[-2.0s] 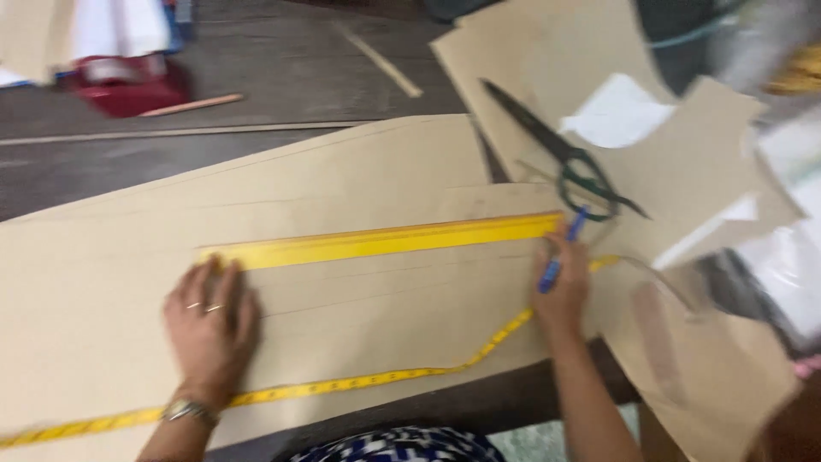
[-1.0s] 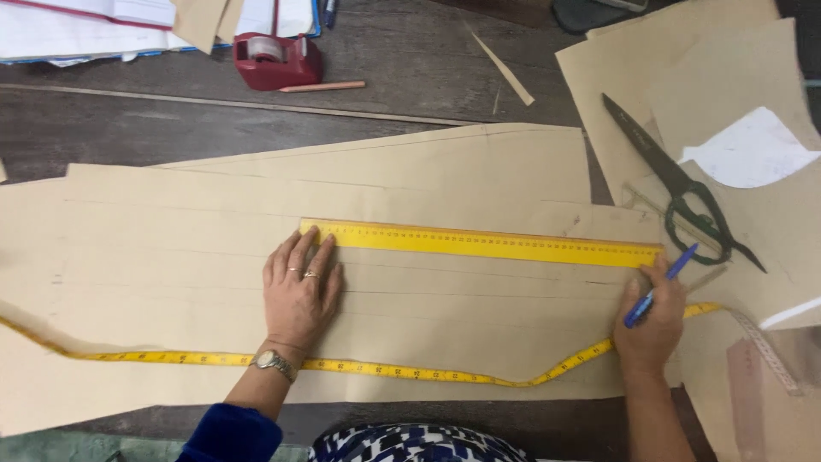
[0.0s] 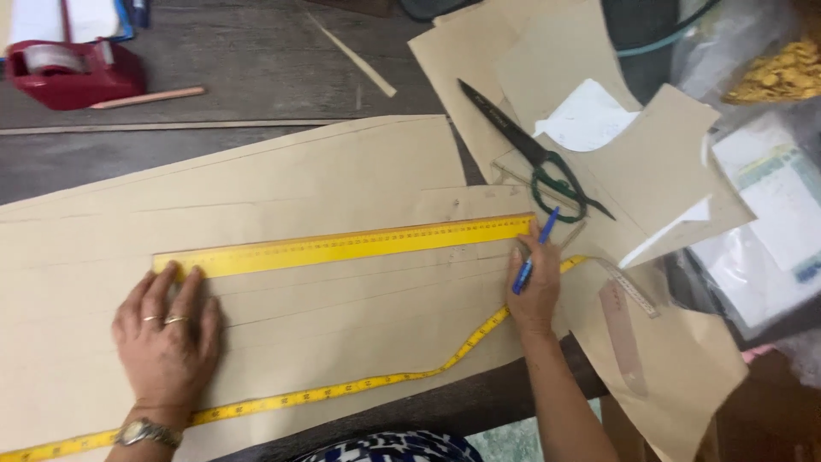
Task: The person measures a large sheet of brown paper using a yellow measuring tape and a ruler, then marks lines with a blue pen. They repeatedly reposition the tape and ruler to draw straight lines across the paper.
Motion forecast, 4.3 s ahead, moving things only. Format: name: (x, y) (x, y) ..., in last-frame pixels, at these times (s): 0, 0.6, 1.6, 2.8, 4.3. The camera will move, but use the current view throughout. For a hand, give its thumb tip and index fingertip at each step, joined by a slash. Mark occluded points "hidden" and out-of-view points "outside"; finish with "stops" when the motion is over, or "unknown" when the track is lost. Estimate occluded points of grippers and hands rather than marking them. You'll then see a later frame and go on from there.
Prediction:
blue ballpoint pen: (535, 250) (534, 251) (538, 250) (322, 217) (545, 264)
left hand: (208, 298)/(198, 271) (209, 300)/(198, 271) (289, 317)/(266, 253) (346, 310)/(299, 260) (329, 336)/(335, 264)
right hand: (515, 254)/(519, 239) (515, 254)/(517, 244) (521, 251)/(523, 241) (301, 227)/(300, 224) (534, 260)/(524, 248)

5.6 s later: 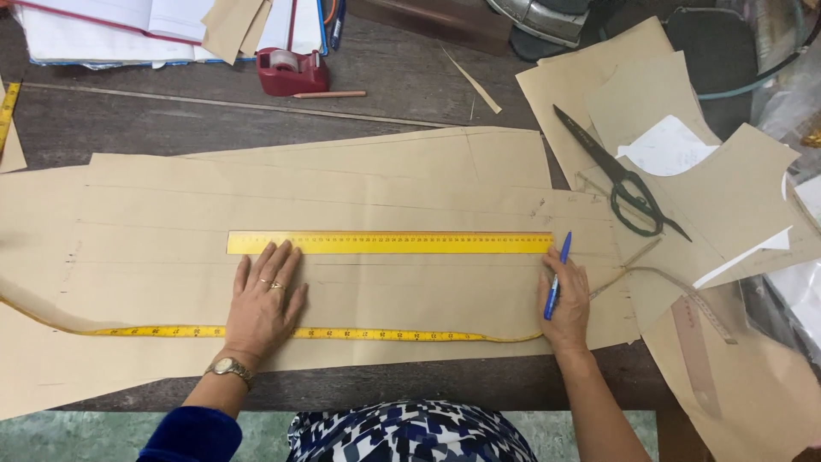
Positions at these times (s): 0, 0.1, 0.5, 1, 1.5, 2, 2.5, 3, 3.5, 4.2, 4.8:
yellow plastic ruler: (390, 243) (391, 243) (393, 240) (396, 242) (392, 247) (394, 249) (393, 247) (394, 248) (386, 250) (311, 260) (303, 258)
yellow measuring tape: (212, 331) (212, 331) (212, 331) (212, 331) (212, 331) (212, 331) (212, 331) (212, 331) (212, 331) (184, 335) (244, 254)
blue ballpoint pen: (558, 275) (558, 275) (551, 270) (471, 245) (445, 217) (443, 216) (442, 216) (462, 222) (502, 266) (483, 286) (436, 296)
left hand: (306, 285)/(302, 249) (306, 285)/(303, 249) (300, 286)/(302, 250) (285, 287)/(299, 253) (284, 286)/(299, 253) (285, 284)/(300, 252) (283, 283)/(299, 251) (284, 285)/(301, 251) (267, 290)/(274, 257) (249, 350)/(238, 311) (246, 258)/(231, 259)
right hand: (545, 278)/(542, 260) (545, 277)/(543, 259) (541, 273)/(542, 255) (459, 235)/(462, 223) (424, 210)/(423, 210) (422, 214)/(420, 212) (420, 213)/(420, 212) (444, 211)/(440, 205) (486, 262)/(497, 238) (469, 278)/(466, 263) (416, 313)/(426, 287)

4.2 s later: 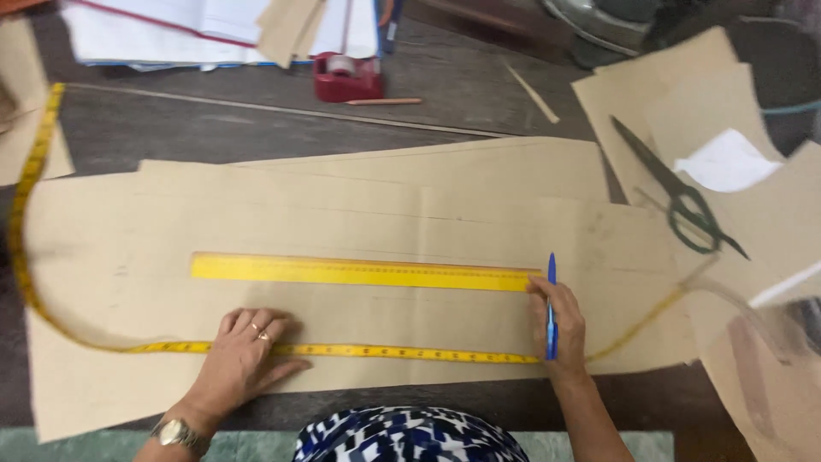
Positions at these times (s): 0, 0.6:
yellow measuring tape: (237, 348) (301, 266)
blue ballpoint pen: (552, 305) (498, 314)
left hand: (308, 367)/(296, 326) (302, 270)/(286, 271)
right hand: (535, 297)/(532, 281) (479, 330)/(486, 303)

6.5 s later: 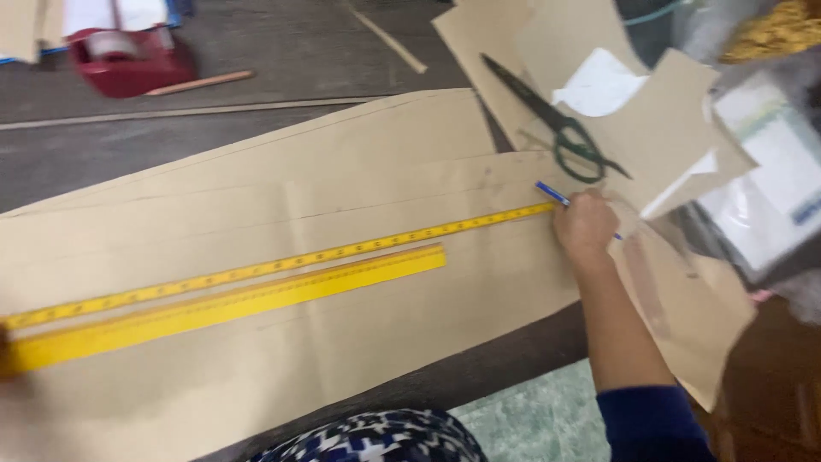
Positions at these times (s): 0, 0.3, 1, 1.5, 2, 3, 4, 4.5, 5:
yellow plastic ruler: (231, 305) (231, 305) (231, 305) (231, 305) (231, 305) (231, 305) (231, 305) (255, 379) (259, 380)
yellow measuring tape: (160, 290) (150, 301) (147, 302) (147, 302) (154, 299) (142, 303) (141, 303) (143, 310) (130, 340)
blue ballpoint pen: (573, 208) (568, 219) (564, 219) (562, 218) (563, 218) (381, 217) (356, 232) (414, 260) (401, 279)
left hand: (19, 307)/(17, 329) outside outside outside (349, 322)/(336, 276) (344, 308)/(330, 268) (341, 307)/(328, 269) (297, 317)/(290, 285) (237, 353)/(241, 319)
right hand: (563, 206)/(572, 209) (528, 200)/(568, 229) (522, 211)/(563, 236) (521, 211)/(562, 234) (521, 212)/(564, 227) (377, 201)/(355, 217) (334, 242)/(332, 242) (398, 276)/(387, 255) (395, 297)/(386, 291)

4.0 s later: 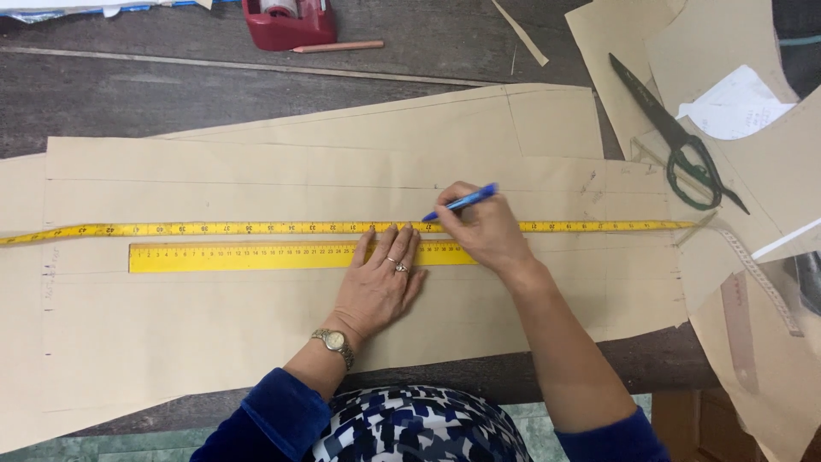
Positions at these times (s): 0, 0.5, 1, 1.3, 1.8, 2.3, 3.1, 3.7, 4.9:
yellow plastic ruler: (328, 255) (335, 321) (338, 323) (343, 331) (341, 207) (264, 251) (262, 246) (273, 245) (252, 242)
yellow measuring tape: (262, 227) (262, 234) (248, 258) (242, 263) (239, 263) (215, 341) stops
blue ballpoint pen: (460, 203) (503, 243) (484, 260) (477, 274) (442, 223) (384, 240) (476, 272) stops
left hand: (423, 274)/(417, 236) (379, 274)/(379, 243) (323, 294)/(331, 265) (335, 338)/(333, 311) (238, 239)/(219, 231) (141, 270)/(97, 260) (115, 258)/(50, 244) (111, 254)/(47, 241) (120, 252)/(51, 240)
right hand: (438, 208)/(434, 207) (484, 256)/(478, 234) (475, 276)/(468, 268) (452, 293)/(449, 275) (420, 245)/(417, 214) (365, 266)/(360, 234) (459, 268)/(461, 254) stops

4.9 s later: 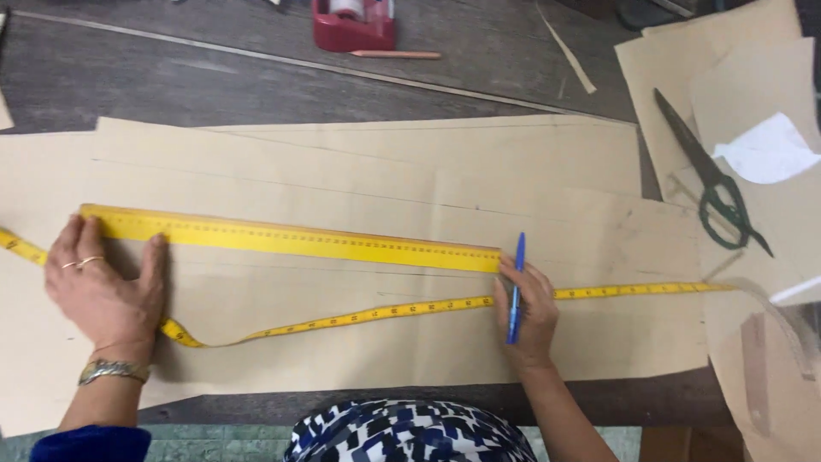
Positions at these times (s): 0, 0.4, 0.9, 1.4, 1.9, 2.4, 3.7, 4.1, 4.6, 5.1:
yellow plastic ruler: (295, 240) (291, 238) (290, 237) (291, 237) (294, 238) (301, 240) (298, 243) (281, 240) (504, 263) (527, 259)
blue ballpoint pen: (517, 287) (517, 286) (515, 286) (516, 285) (516, 285) (240, 198) (499, 239) (594, 270) (678, 312) (708, 290)
left hand: (158, 238)/(91, 220) (157, 237)/(92, 220) (157, 236)/(90, 219) (156, 237)/(91, 219) (161, 235)/(100, 220) (231, 243)/(113, 223) (243, 242)/(112, 219) (237, 245)/(103, 221) (412, 304)/(377, 252) (390, 288)/(404, 257)
right hand: (494, 282)/(500, 265) (492, 282)/(499, 262) (492, 283)/(500, 264) (492, 282)/(500, 263) (496, 281)/(500, 265) (213, 205)/(200, 193) (471, 242)/(463, 238) (579, 270)/(571, 253) (664, 303)/(667, 291) (686, 284)/(701, 273)

